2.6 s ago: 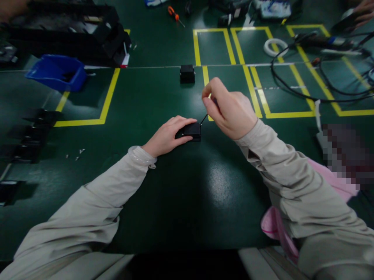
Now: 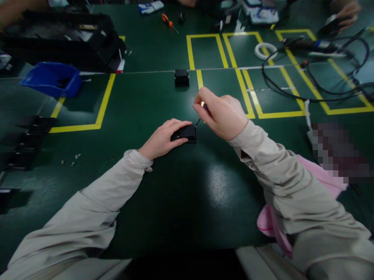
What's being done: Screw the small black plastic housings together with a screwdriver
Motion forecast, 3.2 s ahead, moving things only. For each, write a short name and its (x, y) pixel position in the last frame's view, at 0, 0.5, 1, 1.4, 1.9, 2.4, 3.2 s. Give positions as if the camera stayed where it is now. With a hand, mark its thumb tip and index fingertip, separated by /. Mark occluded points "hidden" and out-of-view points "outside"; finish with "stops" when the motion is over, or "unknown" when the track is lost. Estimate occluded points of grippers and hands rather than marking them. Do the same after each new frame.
left hand: (190, 140)/(194, 125) (189, 140)/(194, 125) (187, 141)/(192, 124) (190, 132)/(190, 121) (197, 133)/(196, 125) (196, 128)/(195, 124) (196, 126)/(196, 120)

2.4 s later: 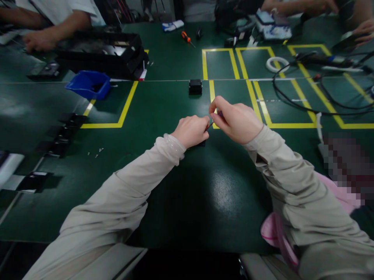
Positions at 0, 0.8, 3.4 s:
small purple-handled screwdriver: (214, 121) (214, 120) (192, 121)
right hand: (214, 117)/(212, 113) (212, 118)/(213, 113) (194, 143)/(192, 127)

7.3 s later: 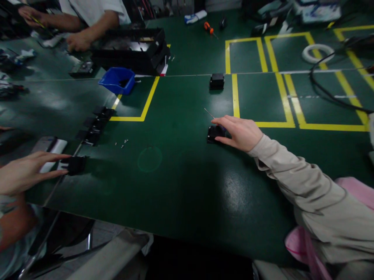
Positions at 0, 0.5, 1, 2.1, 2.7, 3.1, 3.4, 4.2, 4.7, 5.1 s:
small purple-handled screwdriver: (214, 118) (214, 120) (231, 106) (240, 99) (252, 103) (239, 117) (238, 117) (235, 122) stops
right hand: (218, 138)/(214, 124) (219, 138)/(213, 125) (233, 115)/(226, 106) (241, 107)/(235, 98) (254, 92)/(248, 102) (236, 109)/(237, 114) (235, 110)/(237, 115) (232, 115)/(234, 115) (236, 113)/(234, 114) (236, 115)/(233, 112)

